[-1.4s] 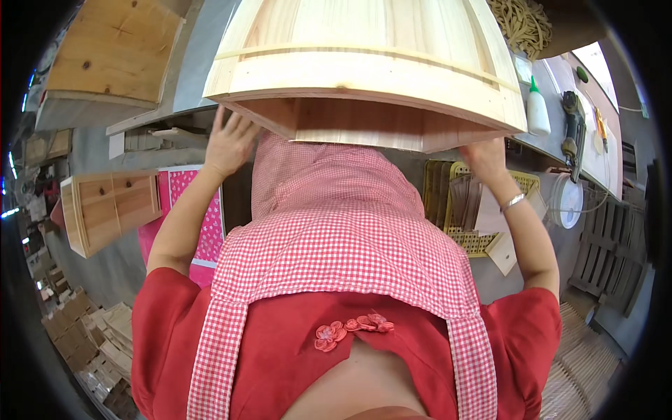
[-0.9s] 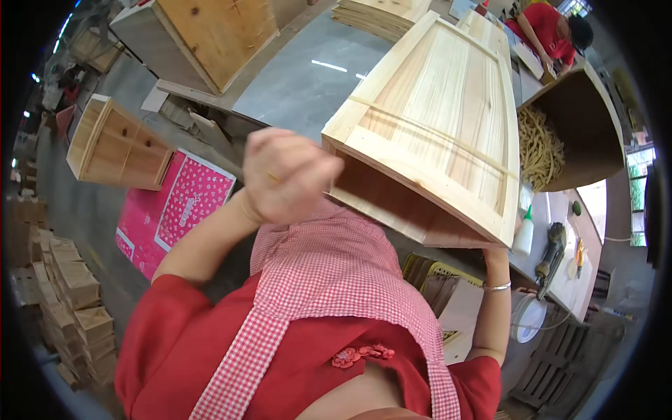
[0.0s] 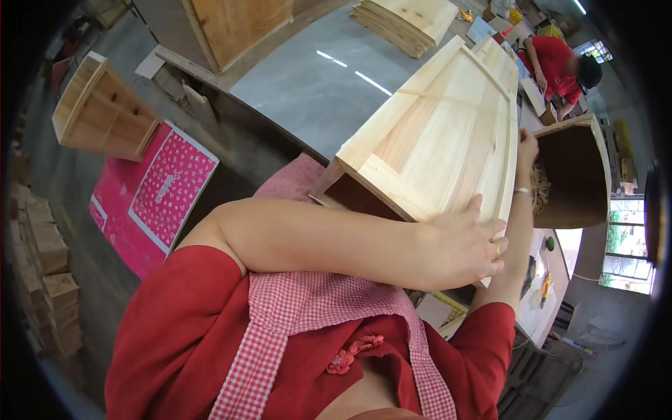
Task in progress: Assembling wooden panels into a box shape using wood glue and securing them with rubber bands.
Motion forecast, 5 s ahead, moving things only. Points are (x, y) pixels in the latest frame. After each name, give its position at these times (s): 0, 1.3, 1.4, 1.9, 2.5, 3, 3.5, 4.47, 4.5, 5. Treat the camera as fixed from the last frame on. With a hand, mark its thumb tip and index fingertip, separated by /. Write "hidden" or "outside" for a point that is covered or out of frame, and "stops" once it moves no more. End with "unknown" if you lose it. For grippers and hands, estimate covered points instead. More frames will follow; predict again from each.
tapered wooden box: (436, 147) (444, 158) (445, 160) (441, 164) (410, 152) (438, 154) (438, 167) (435, 161) stops
tan rubber band: (489, 77) (404, 98) (412, 99) (468, 113) (474, 129) stops
tan rubber band: hidden hidden hidden hidden hidden (527, 170) (540, 182) hidden hidden hidden
left hand: (474, 271)/(496, 258) (355, 173)/(354, 146) (355, 176)/(356, 147) (347, 175)/(348, 136) (294, 150)/(305, 112) (350, 170)/(368, 124) (345, 173)/(362, 124) (421, 310)/(431, 276) (426, 311)/(433, 275) (398, 334)/(429, 320)
right hand: (513, 129)/(514, 129) (388, 172)/(409, 154) (435, 117)/(442, 114) (456, 95)/(465, 97) (498, 190)/(499, 183) (551, 163)/(552, 163) (561, 180)/(560, 182) (471, 265)/(472, 262) (462, 278)/(462, 274) (498, 230)/(505, 228)

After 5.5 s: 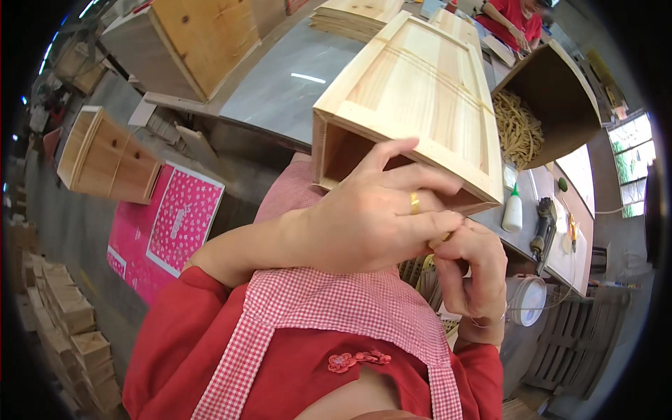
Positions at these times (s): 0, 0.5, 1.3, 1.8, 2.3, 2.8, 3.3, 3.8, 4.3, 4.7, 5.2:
tapered wooden box: (415, 110) (415, 110) (415, 110) (415, 110) (415, 110) (407, 115) (428, 112) (437, 37) (446, 17) (409, 38) (522, 58)
tan rubber band: (439, 76) (439, 76) (439, 76) (439, 76) (439, 76) (439, 76) (439, 76) (439, 76) (439, 76) (439, 76) (388, 127)
tan rubber band: (449, 234) (394, 194) (392, 139) (422, 115) (370, 148) stops
left hand: (418, 246)/(444, 226) (290, 163)/(268, 156) (281, 183)/(297, 172) (280, 175)/(302, 164) (268, 120)/(276, 108) (396, 60)/(381, 61) (404, 41)/(387, 46) outside (376, 7)/(356, 5) (333, 33)/(318, 49) (568, 26)/(556, 14)
right hand: (435, 255)/(437, 250) (507, 235)/(513, 240) (433, 229)/(436, 221) (436, 223)/(437, 217) (500, 196)/(503, 184) (479, 79)/(477, 92) (475, 79)/(469, 91) (503, 93)/(527, 82) (500, 100)/(510, 90) (463, 117)/(479, 102) (448, 105)/(435, 113)

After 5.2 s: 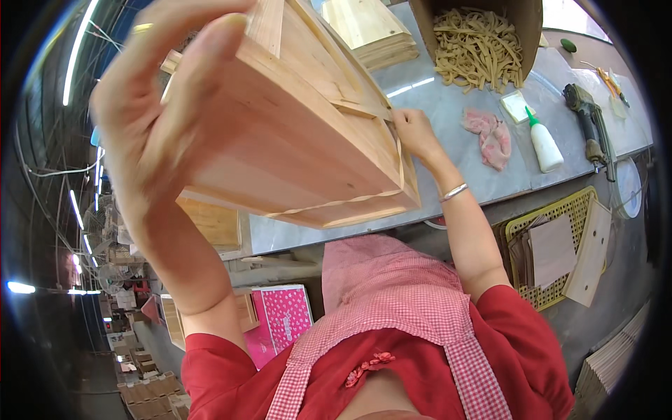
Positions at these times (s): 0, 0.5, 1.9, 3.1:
tapered wooden box: (289, 126) (277, 156) (319, 114) (201, 219)
tan rubber band: (352, 199) (320, 204) (378, 160) (249, 248)
left hand: (198, 28)/outside (254, 11)/(267, 38) (293, 117)/(301, 129) (138, 171)/(128, 164)
right hand: (394, 109)/(394, 122) (408, 140)/(418, 157) outside outside

